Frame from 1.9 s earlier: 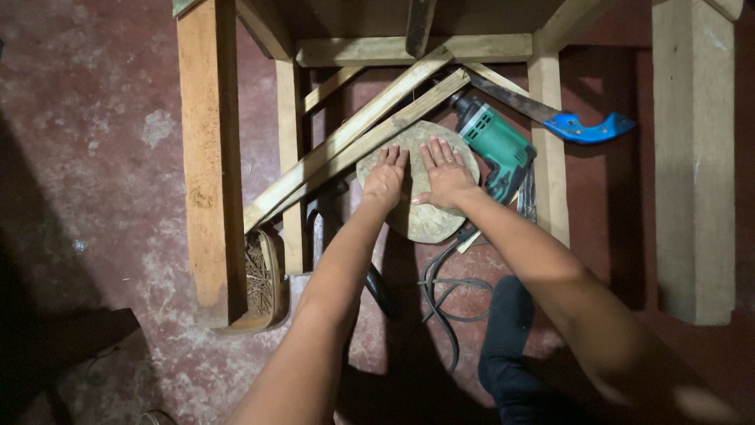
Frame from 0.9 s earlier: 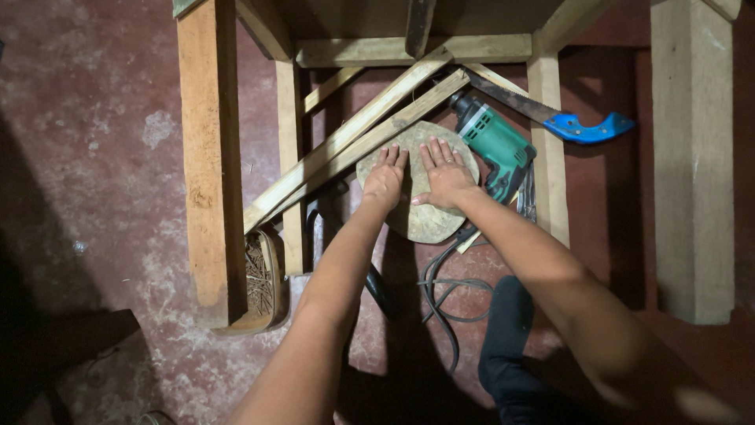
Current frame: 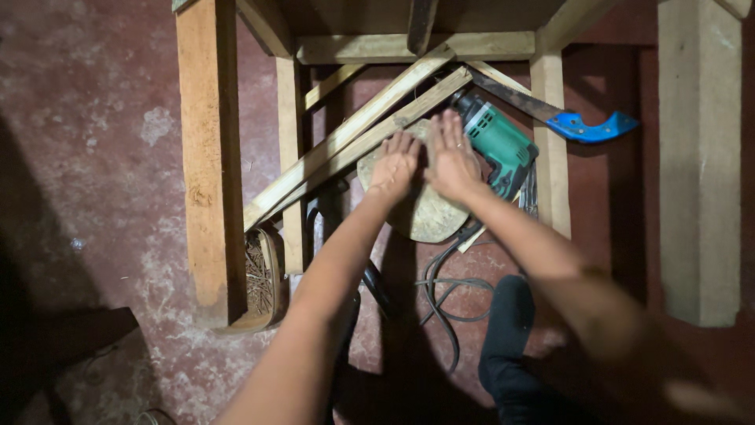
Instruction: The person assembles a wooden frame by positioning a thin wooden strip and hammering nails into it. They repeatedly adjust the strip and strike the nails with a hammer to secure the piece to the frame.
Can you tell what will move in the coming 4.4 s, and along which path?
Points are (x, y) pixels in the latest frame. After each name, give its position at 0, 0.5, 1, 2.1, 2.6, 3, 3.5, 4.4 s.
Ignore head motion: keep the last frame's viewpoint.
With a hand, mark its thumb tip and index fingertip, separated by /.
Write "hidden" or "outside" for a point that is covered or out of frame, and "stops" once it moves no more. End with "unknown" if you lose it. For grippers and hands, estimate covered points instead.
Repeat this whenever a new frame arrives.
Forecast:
thin wooden strip: (365, 144) (365, 144) (365, 144) (373, 140) (375, 149) (379, 150) (410, 159) (408, 137)
left hand: (408, 164)/(417, 140) (413, 182)/(432, 158) (373, 163)/(385, 125) (337, 156)/(361, 121) (356, 149)/(357, 131) (362, 172)/(355, 142) (407, 174)/(394, 147) (388, 146)/(396, 128)
right hand: (433, 169)/(437, 113) (477, 168)/(441, 126) (440, 164)/(426, 129) (460, 162)/(448, 145) (453, 175)/(444, 161) (460, 162)/(455, 154) (483, 112)/(469, 119) (493, 133)/(486, 125)

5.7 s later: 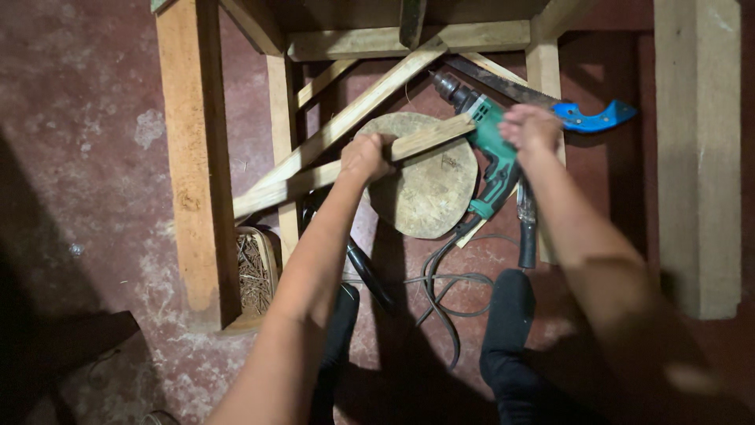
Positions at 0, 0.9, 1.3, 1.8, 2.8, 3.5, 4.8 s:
thin wooden strip: (337, 170) (350, 160) (346, 161) (350, 154) (302, 180) (311, 176) (313, 169)
claw hammer with black grip: (354, 253) (354, 253) (356, 251) (390, 235) (507, 152) (490, 163) (495, 148)
left hand: (393, 172)/(392, 138) (391, 159)/(388, 120) (392, 158)/(386, 116) (391, 149)/(380, 109) (384, 169)/(381, 142) (382, 165)/(382, 134) (375, 141)/(377, 130)
right hand: (530, 113)/(515, 109) (424, 175)/(421, 179) (361, 263)/(359, 240) (392, 245)/(393, 231) (488, 144)/(492, 154) (476, 159)/(480, 174) (479, 142)/(492, 145)

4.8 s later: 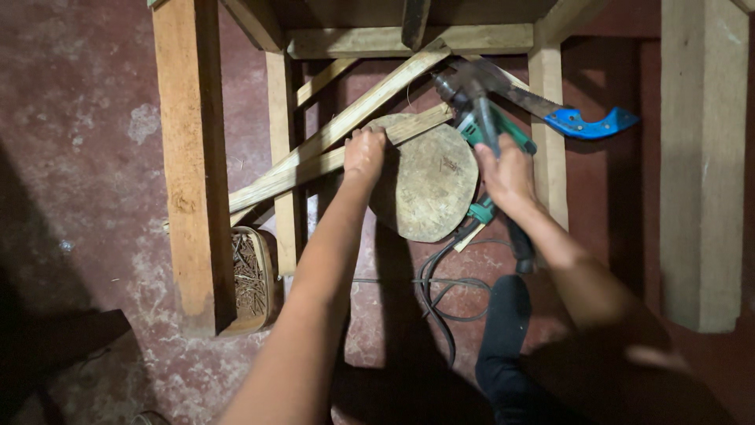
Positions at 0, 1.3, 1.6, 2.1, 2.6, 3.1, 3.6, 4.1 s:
claw hammer with black grip: (495, 151) (494, 148) (492, 159) (491, 169) stops
right hand: (479, 144)/(492, 148) (477, 145)/(491, 147) (476, 153)/(489, 156) (473, 156)/(489, 159) (471, 154)/(487, 157) stops

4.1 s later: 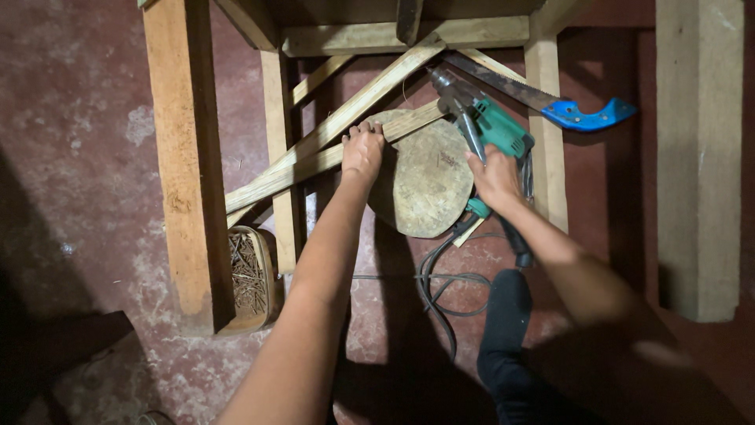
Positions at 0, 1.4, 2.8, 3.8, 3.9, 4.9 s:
thin wooden strip: (309, 165) (323, 151) (304, 162) (310, 157) (309, 158) (298, 161)
claw hammer with black grip: (486, 166) (465, 185) (480, 159) (517, 86) (515, 82) (466, 80)
left hand: (373, 138)/(373, 124) (381, 127)/(391, 104) (420, 129)/(402, 84) (380, 149)/(390, 131) (370, 141)/(383, 132) (390, 146)/(401, 138)
right hand: (468, 152)/(479, 158) (446, 192)/(458, 181) (469, 156)/(453, 139) (513, 42)/(519, 66) (496, 41)/(511, 58) (436, 65)/(453, 66)

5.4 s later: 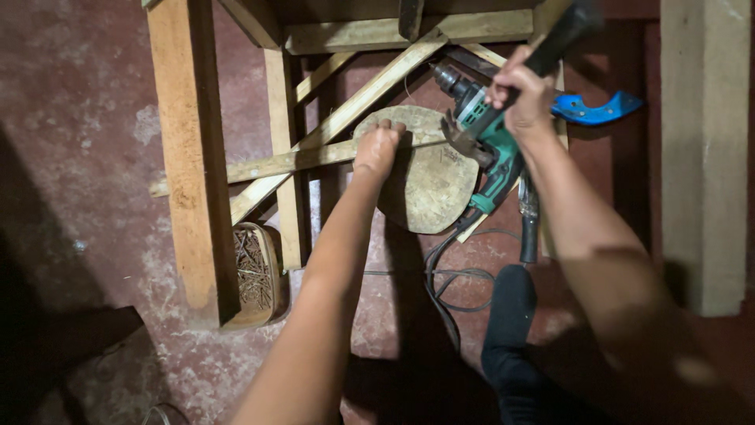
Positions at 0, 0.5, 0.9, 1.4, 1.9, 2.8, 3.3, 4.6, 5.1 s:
thin wooden strip: (301, 161) (302, 162) (292, 177) (262, 166) (271, 164) (300, 183) stops
claw hammer with black grip: (514, 90) (519, 90) (530, 87) (540, 86) (545, 81) (507, 80) (505, 88) (524, 81) (538, 75)
left hand: (390, 142)/(400, 131) (389, 144)/(395, 127) (413, 157)/(396, 121) (416, 151)/(386, 128) (417, 151)/(386, 130) (428, 127)/(407, 114) (422, 128)/(404, 118) (413, 161)/(413, 127) (411, 155)/(412, 126)
right hand: (506, 75)/(512, 79) (512, 68)/(520, 74) (534, 48)/(544, 69) (562, 45)/(560, 66) (572, 42)/(567, 62) (526, 7)/(528, 33) (517, 16)/(518, 46) (533, 23)/(546, 45) (560, 17)/(567, 36)

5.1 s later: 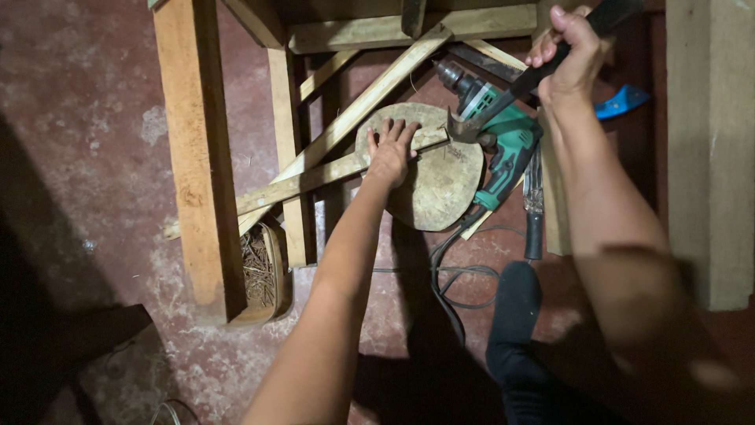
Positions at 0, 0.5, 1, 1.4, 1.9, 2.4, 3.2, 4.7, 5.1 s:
claw hammer with black grip: (540, 71) (513, 68) (492, 72) (508, 80) (525, 83) (525, 94) (513, 96) (476, 159) (476, 159)
left hand: (413, 153)/(414, 123) (406, 153)/(408, 127) (400, 146)/(410, 121) (391, 128)/(387, 107) (387, 114)/(386, 105) (384, 107)/(384, 98) (406, 144)/(392, 116) (410, 142)/(396, 116) (414, 123)/(406, 112)
right hand: (563, 12)/(571, 31) (503, 31)/(518, 36) (462, 59)/(481, 59) (515, 26)/(519, 50) (512, 50)/(520, 66) (528, 48)/(525, 66) (494, 41)/(515, 42) (440, 136)/(455, 134) (451, 117)/(452, 121)

